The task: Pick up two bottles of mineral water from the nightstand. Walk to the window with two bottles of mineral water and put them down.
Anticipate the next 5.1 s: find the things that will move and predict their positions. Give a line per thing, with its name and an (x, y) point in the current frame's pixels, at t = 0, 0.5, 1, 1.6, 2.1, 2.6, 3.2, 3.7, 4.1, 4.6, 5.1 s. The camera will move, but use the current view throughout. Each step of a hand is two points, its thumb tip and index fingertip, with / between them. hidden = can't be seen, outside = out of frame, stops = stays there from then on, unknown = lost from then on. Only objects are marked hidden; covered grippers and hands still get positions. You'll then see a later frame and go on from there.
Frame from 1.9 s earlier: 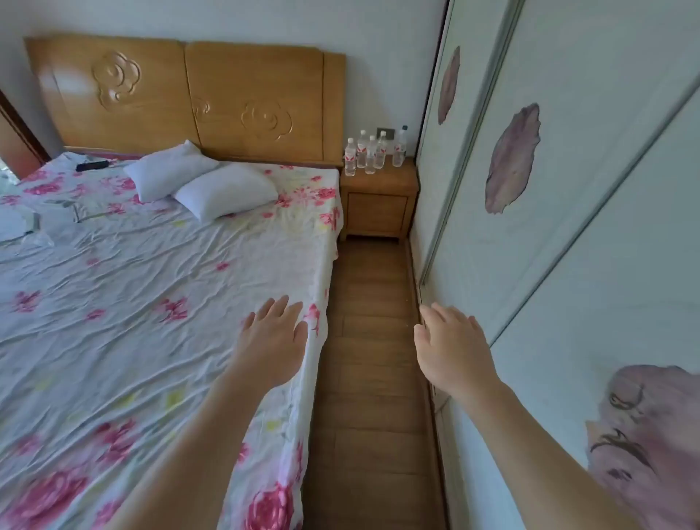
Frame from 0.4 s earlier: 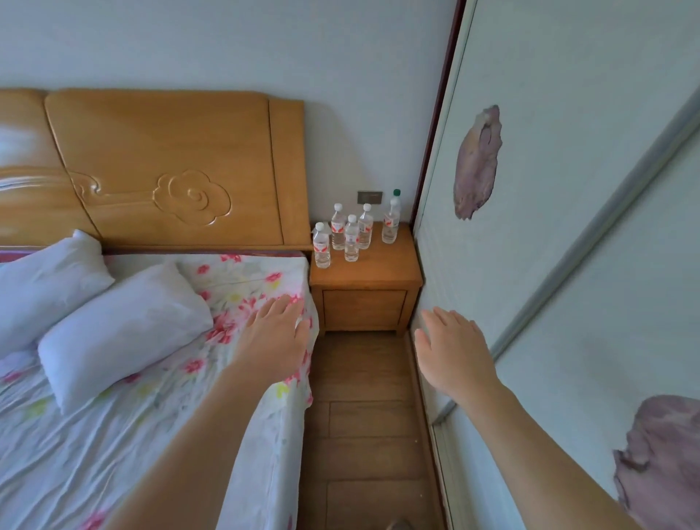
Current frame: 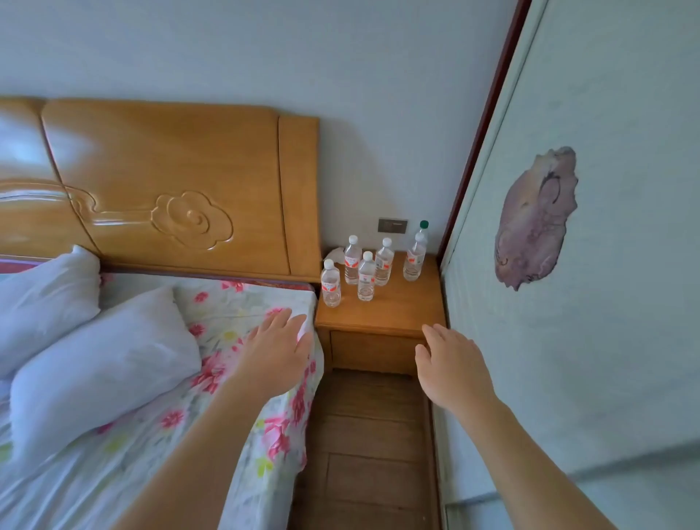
clear water bottle with white cap: (330, 284) (330, 284) (330, 284) (331, 281) (326, 266) (312, 225) (270, 193) (201, 197) (130, 249) outside outside
clear water bottle with white cap: (366, 278) (366, 278) (366, 278) (366, 275) (365, 259) (356, 213) (318, 172) (257, 165) (195, 196) (73, 319) outside
left hand: (308, 328)/(305, 310) (314, 243)/(304, 231) (333, 246)/(321, 235) (343, 275)/(331, 267) (334, 263)/(329, 248) (322, 219)/(313, 207) (280, 185)/(266, 175) (220, 181)/(197, 172) (155, 225)/(118, 219) (4, 384)/outside outside
right hand: (418, 340)/(422, 321) (383, 249)/(391, 239) (372, 243)/(383, 228) (361, 276)/(370, 260) (360, 261)/(366, 245) (347, 215)/(356, 196) (311, 174)/(317, 154) (254, 169)/(249, 144) (197, 199)/(176, 172) (87, 324)/(34, 298) outside

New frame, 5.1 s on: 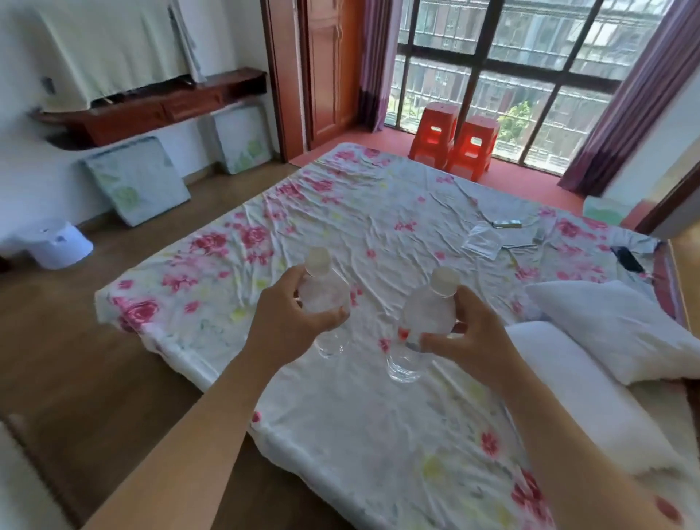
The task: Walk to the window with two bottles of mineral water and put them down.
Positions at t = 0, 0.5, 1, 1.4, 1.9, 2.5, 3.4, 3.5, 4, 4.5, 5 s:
clear water bottle with white cap: (325, 303) (123, 294) outside outside outside outside outside outside outside (64, 58) (127, 52)
clear water bottle with white cap: (423, 325) (240, 268) (45, 272) outside outside outside outside outside outside (92, 69) (141, 56)
left hand: (347, 313)/(322, 283) (151, 291)/(112, 271) outside outside outside outside outside outside outside (64, 58)/(73, 54) (129, 54)/(131, 47)
right hand: (418, 346)/(430, 296) (237, 283)/(233, 244) (51, 287)/(34, 250) outside outside outside outside outside outside/(10, 66) (85, 71)/(101, 60) (134, 57)/(150, 50)

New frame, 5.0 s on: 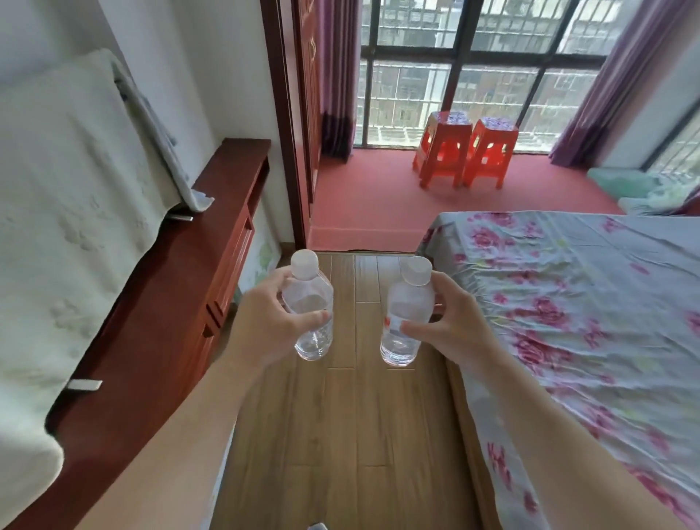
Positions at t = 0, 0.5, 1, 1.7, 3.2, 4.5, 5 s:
clear water bottle with white cap: (308, 307) (363, 188) (368, 120) (383, 80) (475, 44) (578, 46) (604, 46)
clear water bottle with white cap: (407, 313) (427, 205) (418, 127) (418, 85) (493, 52) (593, 52) (619, 50)
left hand: (328, 313)/(309, 279) (376, 194)/(367, 173) (378, 123)/(369, 110) (389, 85)/(387, 75) (477, 48)/(483, 42) (579, 51)/(585, 43) (606, 50)/(608, 45)
right hand: (398, 327)/(409, 276) (418, 210)/(433, 184) (414, 129)/(420, 113) (413, 85)/(423, 79) (487, 57)/(499, 51) (586, 56)/(598, 51) (613, 53)/(623, 50)

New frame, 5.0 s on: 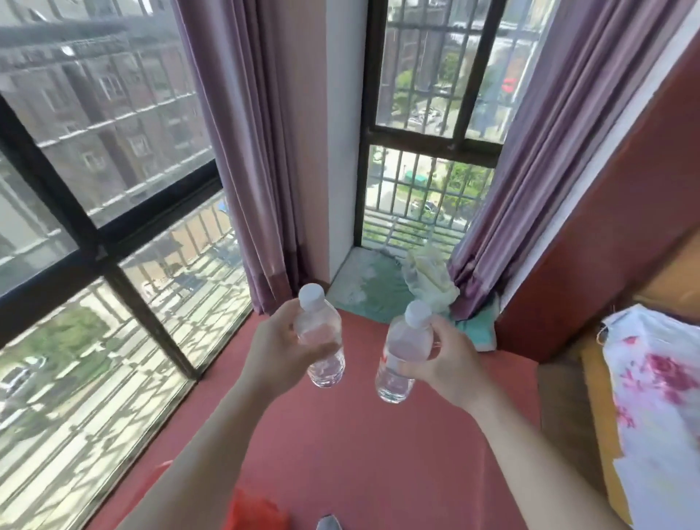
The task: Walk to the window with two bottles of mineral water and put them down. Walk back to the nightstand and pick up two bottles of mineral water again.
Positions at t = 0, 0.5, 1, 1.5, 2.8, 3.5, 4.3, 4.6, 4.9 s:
clear water bottle with white cap: (320, 337) (328, 214) (325, 185) (326, 219) (326, 300) (328, 286) stops
clear water bottle with white cap: (405, 352) (374, 232) (355, 198) (353, 225) (340, 307) (342, 297) stops
left hand: (337, 343)/(320, 314) (338, 217)/(327, 203) (332, 187)/(326, 177) (332, 223)/(326, 213) (330, 306)/(323, 294) (329, 243)/(316, 237) (346, 155)/(345, 154) (366, 142)/(365, 142) (381, 139)/(380, 140)
right hand: (390, 364)/(405, 330) (365, 236)/(377, 221) (348, 201)/(355, 186) (345, 226)/(353, 216) (335, 311)/(342, 299) (336, 252)/(346, 246) (377, 157)/(379, 162) (401, 149)/(406, 151) (421, 146)/(429, 147)

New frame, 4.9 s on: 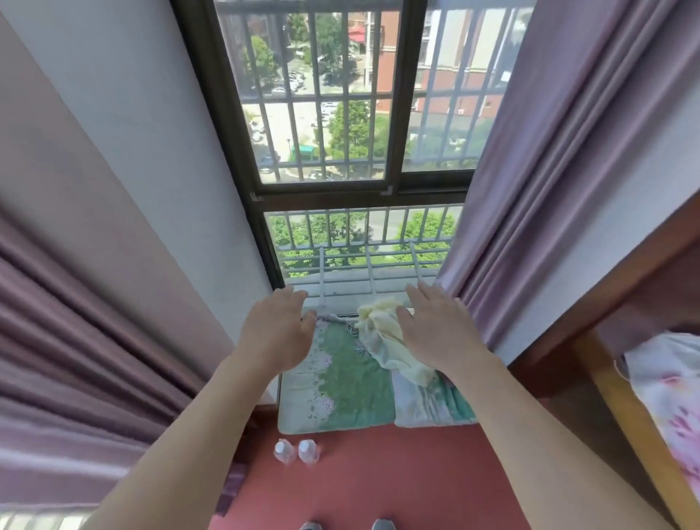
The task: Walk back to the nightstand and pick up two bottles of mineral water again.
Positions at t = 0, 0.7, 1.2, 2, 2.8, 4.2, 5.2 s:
left hand: (310, 306)/(304, 293) (488, 350)/(486, 332) outside unknown
right hand: (402, 305)/(408, 285) (637, 460)/(672, 441) unknown

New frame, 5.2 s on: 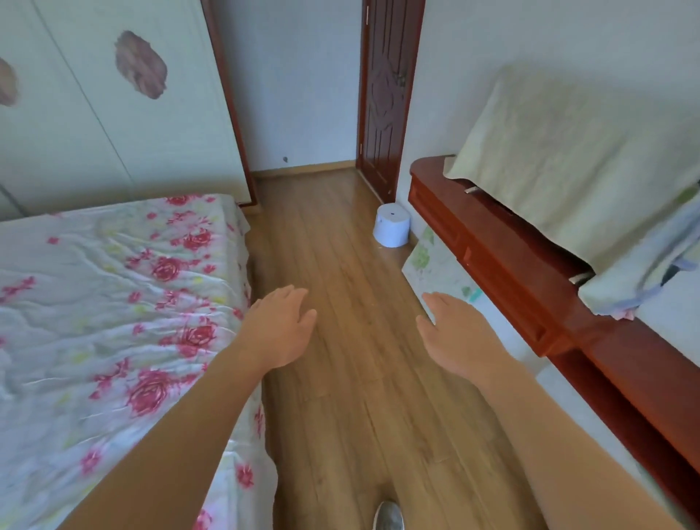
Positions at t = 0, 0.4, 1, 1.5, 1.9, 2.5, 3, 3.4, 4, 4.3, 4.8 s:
left hand: (315, 307)/(305, 285) (295, 218)/(284, 210) (277, 144)/(271, 142) (284, 114)/(277, 113) (256, 100)/(248, 99) (237, 83)/(230, 81) (199, 76)/(188, 78) (149, 79)/(137, 82) (91, 84)/(78, 87) (46, 74)/(34, 78) outside
right hand: (420, 311)/(423, 289) (368, 204)/(366, 193) (326, 141)/(327, 136) (323, 107)/(322, 104) (291, 93)/(289, 90) (266, 76)/(266, 76) (223, 66)/(218, 66) (172, 71)/(169, 74) (105, 72)/(97, 72) (58, 70)/(46, 70) outside

